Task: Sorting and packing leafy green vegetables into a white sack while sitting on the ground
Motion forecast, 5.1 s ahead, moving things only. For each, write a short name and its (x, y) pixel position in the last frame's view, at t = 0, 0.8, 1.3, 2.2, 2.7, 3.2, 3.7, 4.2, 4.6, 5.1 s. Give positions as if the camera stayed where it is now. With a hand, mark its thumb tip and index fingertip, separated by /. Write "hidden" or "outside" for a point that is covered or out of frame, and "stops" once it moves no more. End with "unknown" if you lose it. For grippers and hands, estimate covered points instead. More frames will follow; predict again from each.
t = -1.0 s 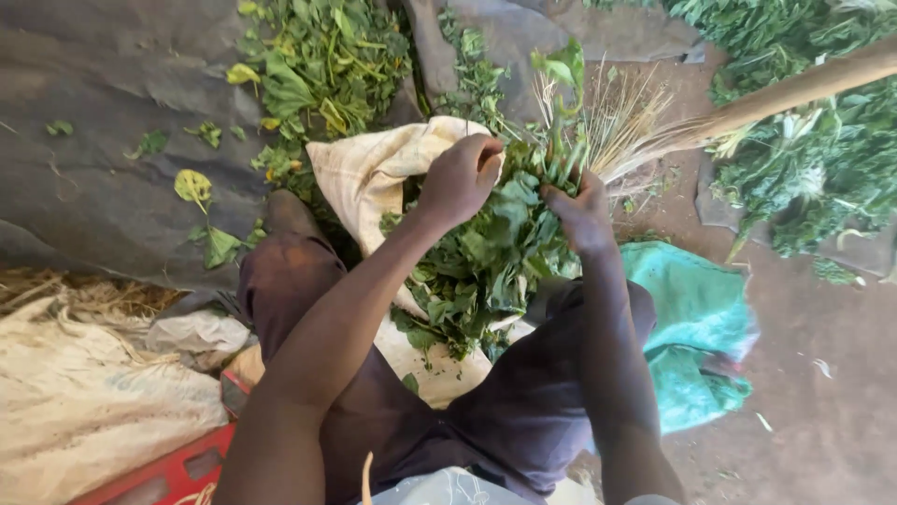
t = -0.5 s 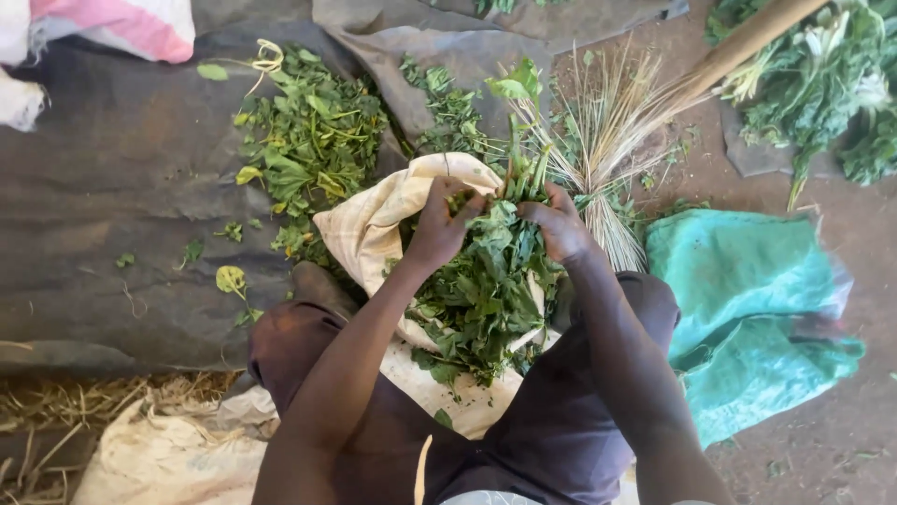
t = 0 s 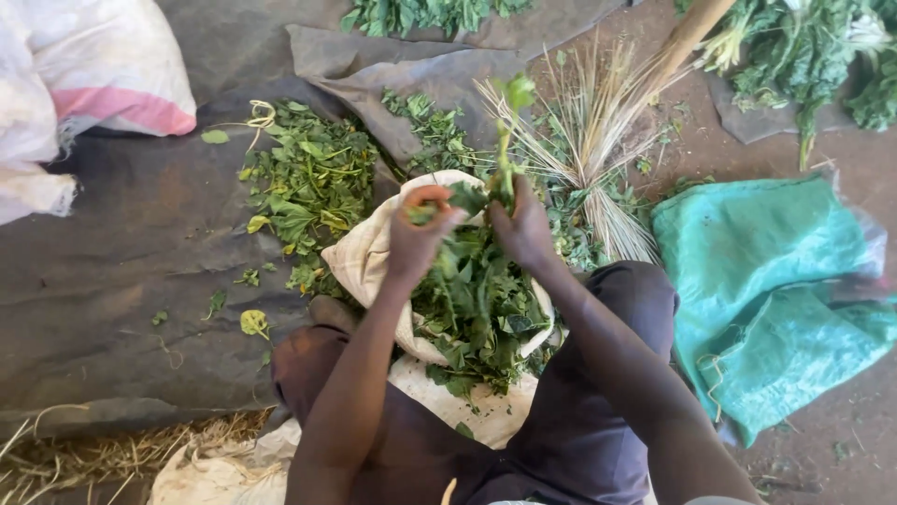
bunch of leafy green stems: (502, 210) (434, 225) (409, 214) (452, 226) (428, 246) (446, 237) (466, 231) (487, 214) (420, 251) (302, 241)
withered brown leaf: hidden (487, 202) (311, 163) stops
left hand: (458, 208)/(443, 190) (443, 223)/(439, 226) (420, 195)/(415, 199) (400, 201)/(392, 186) (388, 204)/(387, 189) (397, 197)/(383, 182) (394, 227)/(404, 229) (335, 218)/(289, 205) (438, 199)/(415, 192) (274, 191)/(287, 214)
right hand: (483, 204)/(500, 177) (501, 169)/(501, 171) (413, 235)/(410, 198) (452, 226)/(451, 198) (436, 246)/(420, 241) (436, 240)/(434, 221) (445, 238)/(448, 212) (460, 217)/(465, 200) (427, 260)/(427, 224) (453, 273)/(449, 255)

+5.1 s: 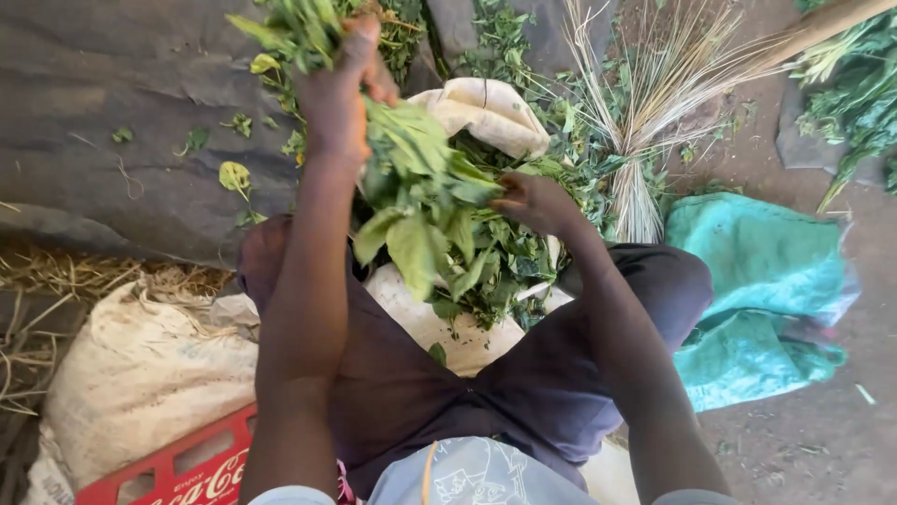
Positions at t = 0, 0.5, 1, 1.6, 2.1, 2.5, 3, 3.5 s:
bunch of leafy green stems: (376, 112) (333, 128) (363, 125) (402, 116) (465, 128) (450, 126) (352, 101) (342, 85)
leafy green sprig: hidden (489, 211) (502, 219) (522, 207) (481, 170) hidden hidden hidden
left hand: (366, 33)/(368, 70) (343, 52)/(322, 45) (386, 52)/(371, 38) (427, 81)/(420, 60) (501, 115)/(489, 72) (488, 83)/(484, 85) (371, 64)/(333, 33) (365, 34)/(354, 27)
right hand: (496, 205)/(493, 184) (533, 214)/(522, 199) (541, 225)/(540, 214) (560, 207)/(562, 199) (504, 152)/(504, 146) (439, 175)/(489, 108) (476, 130)/(468, 115) (499, 185)/(499, 167)

